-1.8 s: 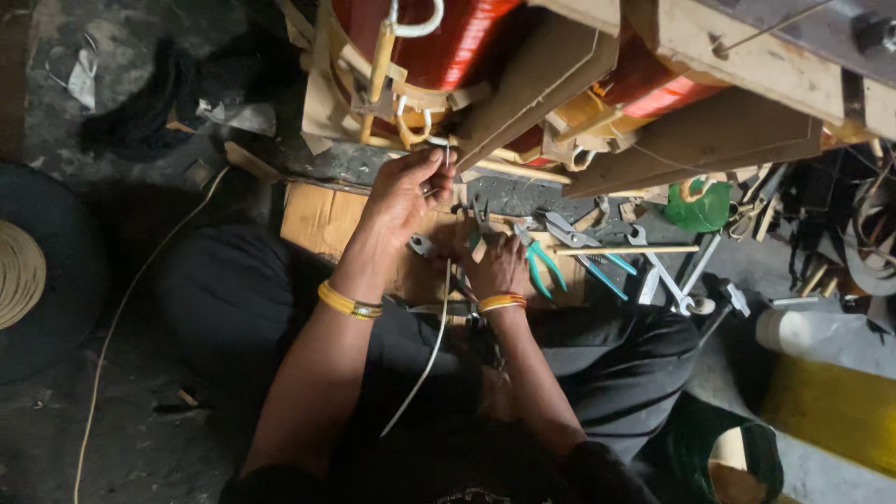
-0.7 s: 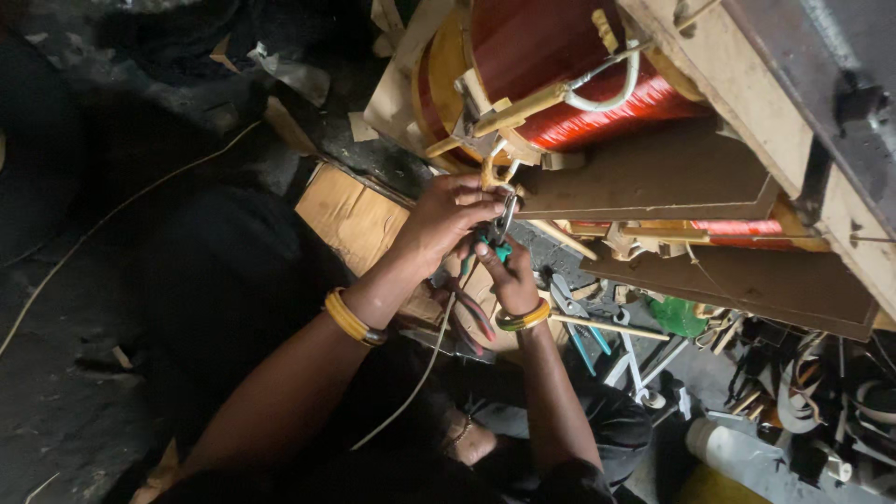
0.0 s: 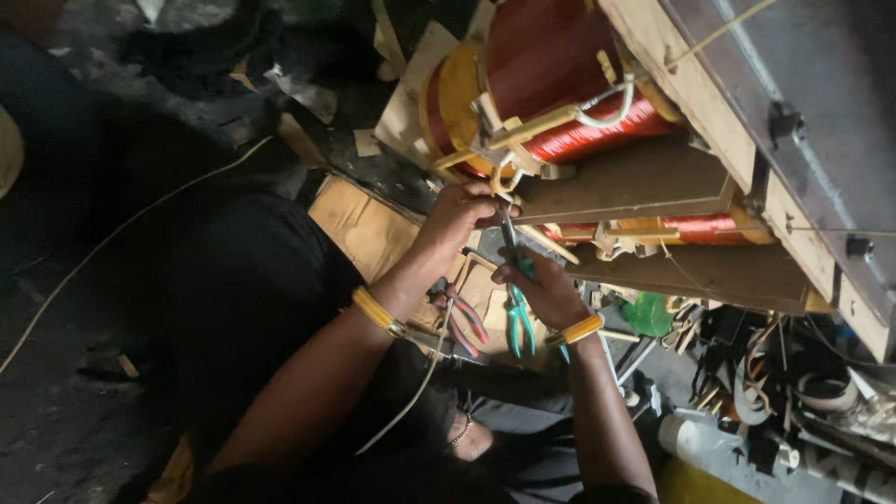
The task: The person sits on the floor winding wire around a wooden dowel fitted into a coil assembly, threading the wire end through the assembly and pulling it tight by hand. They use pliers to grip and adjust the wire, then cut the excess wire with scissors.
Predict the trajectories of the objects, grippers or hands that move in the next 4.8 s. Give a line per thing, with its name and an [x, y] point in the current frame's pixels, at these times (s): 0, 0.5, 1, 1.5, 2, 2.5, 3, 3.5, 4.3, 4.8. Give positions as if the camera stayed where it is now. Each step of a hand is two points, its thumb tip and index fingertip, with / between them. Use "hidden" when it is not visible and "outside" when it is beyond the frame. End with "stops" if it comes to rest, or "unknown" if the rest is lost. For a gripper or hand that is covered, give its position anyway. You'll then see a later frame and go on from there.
teal-handled long-nose pliers: [514, 252] [516, 239] [516, 236] [517, 236] [500, 268] [526, 251] [534, 267] [514, 259] [542, 255] [504, 275]
left hand: [493, 206]/[506, 199] [498, 191]/[509, 199] [499, 195]/[515, 201] [506, 191]/[518, 195] [502, 190]/[515, 196] [511, 204]/[512, 203] [515, 212]/[515, 201] [511, 206]/[512, 203] [514, 216]/[517, 204] [506, 197]/[513, 204]
right hand: [502, 269]/[502, 261] [500, 251]/[495, 241] [500, 244]/[495, 236] [502, 245]/[497, 234] [487, 286]/[479, 277] [514, 265]/[510, 256] [550, 269]/[510, 290] [508, 254]/[521, 237] [522, 268]/[531, 261] [483, 281]/[475, 265]

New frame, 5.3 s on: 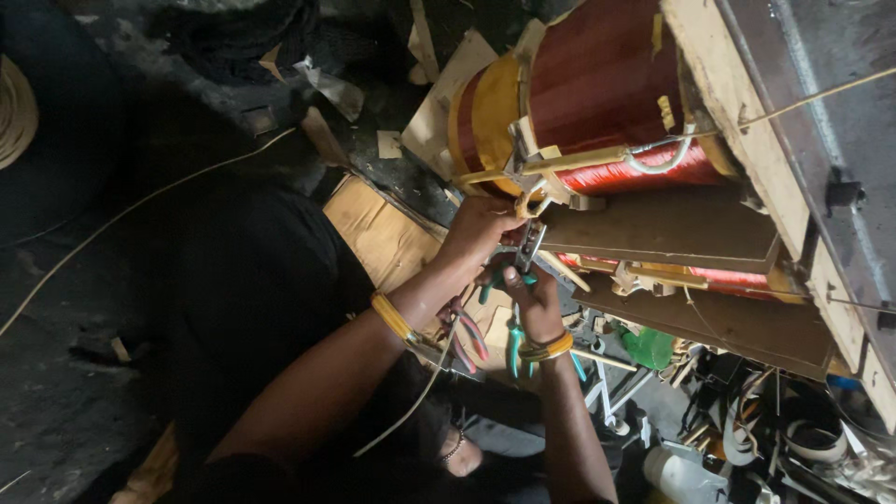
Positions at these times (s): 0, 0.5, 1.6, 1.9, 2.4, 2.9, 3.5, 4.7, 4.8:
teal-handled long-nose pliers: [521, 269] [533, 265] [503, 329] stops
teal-handled wire cutters: [517, 340] [517, 340] [517, 340] [517, 340] [517, 340] [517, 340] [517, 340] [486, 292] [488, 309]
long white insulating sleeve: [427, 388] [427, 388] [427, 388] [427, 388] [427, 388] [427, 388] [427, 388] [429, 304] [417, 309]
left hand: [524, 216]/[530, 221] [519, 215]/[527, 213] [470, 185]/[483, 171] [464, 180]/[465, 172] [447, 167]/[458, 163] [445, 167]/[443, 155] [452, 190]/[463, 188] [438, 258]/[453, 242] [435, 258]/[445, 240]
right hand: [504, 269]/[498, 258] [512, 272]/[508, 285] [536, 217]/[525, 209] [528, 218]/[520, 205] [525, 219]/[512, 208] [523, 223]/[510, 210] [526, 238]/[515, 230] [472, 300]/[475, 295] [444, 311]/[447, 299]

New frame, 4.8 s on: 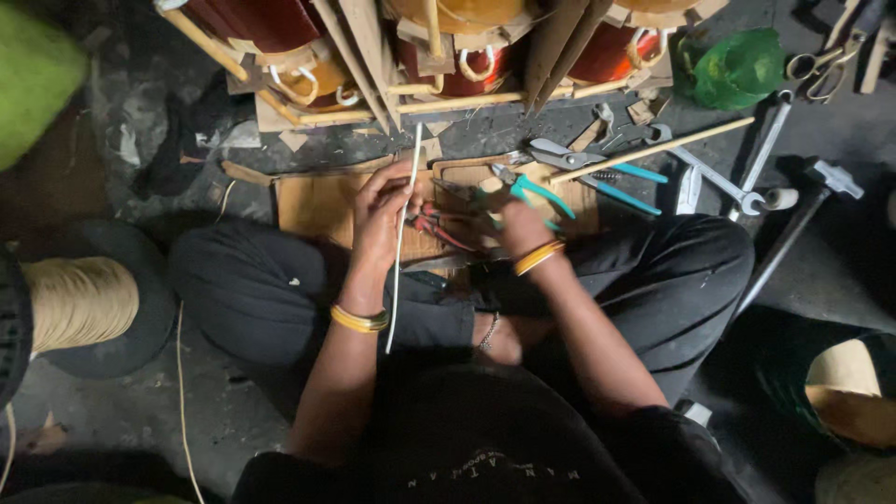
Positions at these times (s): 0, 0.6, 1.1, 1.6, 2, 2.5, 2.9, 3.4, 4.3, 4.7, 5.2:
teal-handled wire cutters: [528, 189] [536, 189] [493, 220] [468, 221] [470, 224] [474, 227] [475, 233] [492, 238] stops
long white insulating sleeve: [400, 235] [406, 235] [407, 242] [408, 245] [414, 254] [415, 257] [413, 260] [418, 301] [459, 273] stops
short white sleeve piece: hidden hidden hidden hidden hidden hidden [463, 166] [492, 187] [521, 183] [488, 214] [481, 251]
left hand: [413, 185]/[412, 165] [435, 192]/[443, 169] [437, 192]/[447, 168] [440, 201]/[453, 180] [446, 210]/[461, 192] [447, 214]/[464, 194] [450, 224]/[469, 198] [482, 224]/[499, 220] [448, 180]/[454, 147] [448, 189]/[453, 166] [449, 196]/[450, 169]
right hand: [487, 220]/[484, 209] [543, 213]/[550, 184] [486, 230]/[483, 232] [463, 240]/[460, 212] [465, 242]/[459, 215] [463, 244]/[458, 234] [454, 246]/[455, 227] [505, 192]/[498, 182] [510, 189]/[511, 181] [483, 224]/[481, 211] [463, 243]/[455, 224]

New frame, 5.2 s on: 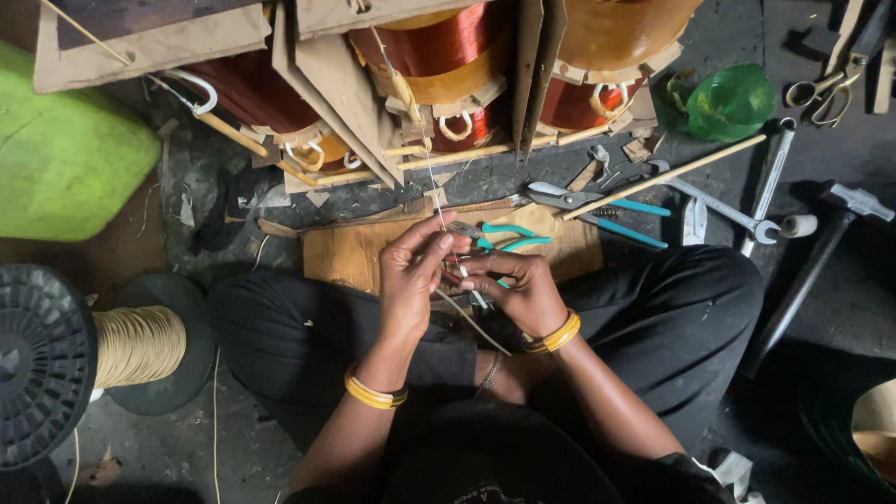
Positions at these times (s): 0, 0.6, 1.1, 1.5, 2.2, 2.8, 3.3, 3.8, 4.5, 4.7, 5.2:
teal-handled wire cutters: [493, 277] [493, 277] [493, 277] [493, 277] [493, 277] [493, 277] [502, 263] [470, 241] [457, 257] [474, 257] [520, 264]
short white sleeve piece: [473, 290] [472, 283] [464, 223] [449, 162] [429, 130] [418, 112] [418, 112] [418, 112] [418, 112] [418, 112] [418, 100]
thin silver coil lead wire: [437, 200] [443, 198] [460, 172] [456, 133] [457, 169] [439, 172] [417, 190] [425, 197] [431, 204] [438, 183] [456, 125]
left hand: [450, 240]/[451, 215] [456, 238]/[458, 215] [466, 204]/[476, 190] [458, 132]/[459, 129] [450, 140]/[443, 139] [435, 162]/[451, 155] [411, 236]/[413, 226] [418, 254]/[411, 249] [421, 258]/[417, 258] [412, 237]/[403, 226] [460, 159]/[469, 147]
right hand: [468, 283]/[459, 265] [466, 273]/[460, 256] [476, 211]/[491, 204] [479, 190]/[482, 182] [472, 188]/[472, 194] [490, 193]/[479, 213] [499, 265]/[500, 235] [472, 264]/[463, 251] [443, 281]/[447, 275] [482, 278]/[492, 267] [467, 137]/[456, 117]

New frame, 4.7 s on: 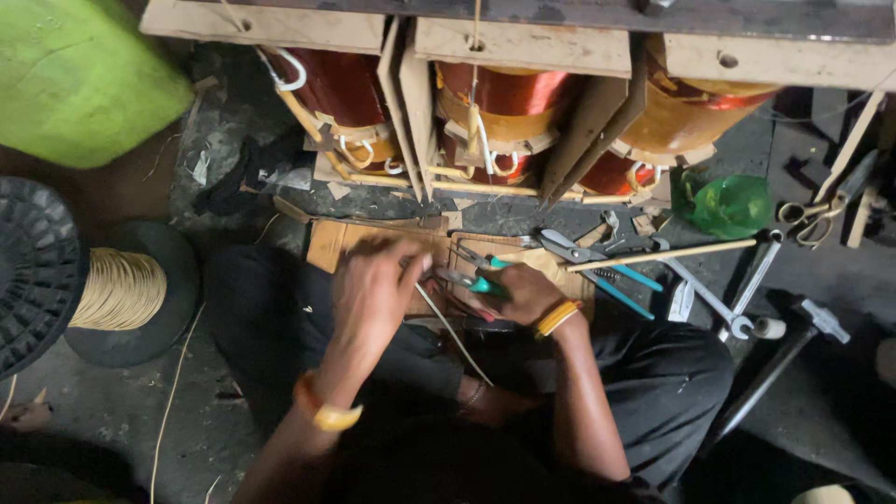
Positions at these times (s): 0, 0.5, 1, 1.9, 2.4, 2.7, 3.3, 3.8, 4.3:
teal-handled wire cutters: [476, 284] [522, 303] stops
short white sleeve piece: [484, 143] [483, 133] [480, 112] hidden hidden hidden hidden hidden hidden
thin silver coil lead wire: [468, 208] [499, 161] [476, 110] [498, 110] [507, 117] [542, 107] [523, 131] [533, 110] [538, 114]
left hand: [428, 251]/[421, 239] [496, 192]/[508, 184] [446, 121]/[453, 97] [494, 141]/[480, 111] [504, 125]/[499, 106] [526, 116]/[525, 107] [531, 131]/[527, 112] [520, 111]/[520, 103] [527, 121]/[515, 102]
right hand: [476, 306]/[487, 298] [504, 174]/[500, 154] [501, 124]/[502, 104] [509, 122]/[512, 103] [526, 124]/[525, 112] [560, 118]/[568, 98] [533, 149]/[550, 155] [553, 112]/[559, 97] [562, 122]/[579, 134]

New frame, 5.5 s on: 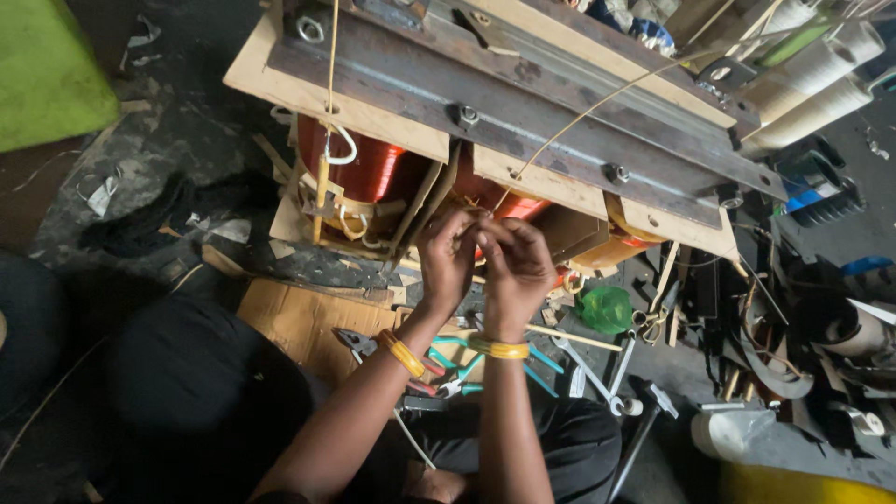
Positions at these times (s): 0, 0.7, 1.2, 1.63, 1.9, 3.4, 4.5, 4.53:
right hand: [488, 240]/[505, 228] [507, 222]/[521, 228] [504, 213]/[510, 205] [507, 220]/[523, 220] [489, 241]/[502, 236] [503, 208]/[520, 208] [492, 227]/[503, 231] [488, 229]/[499, 232]

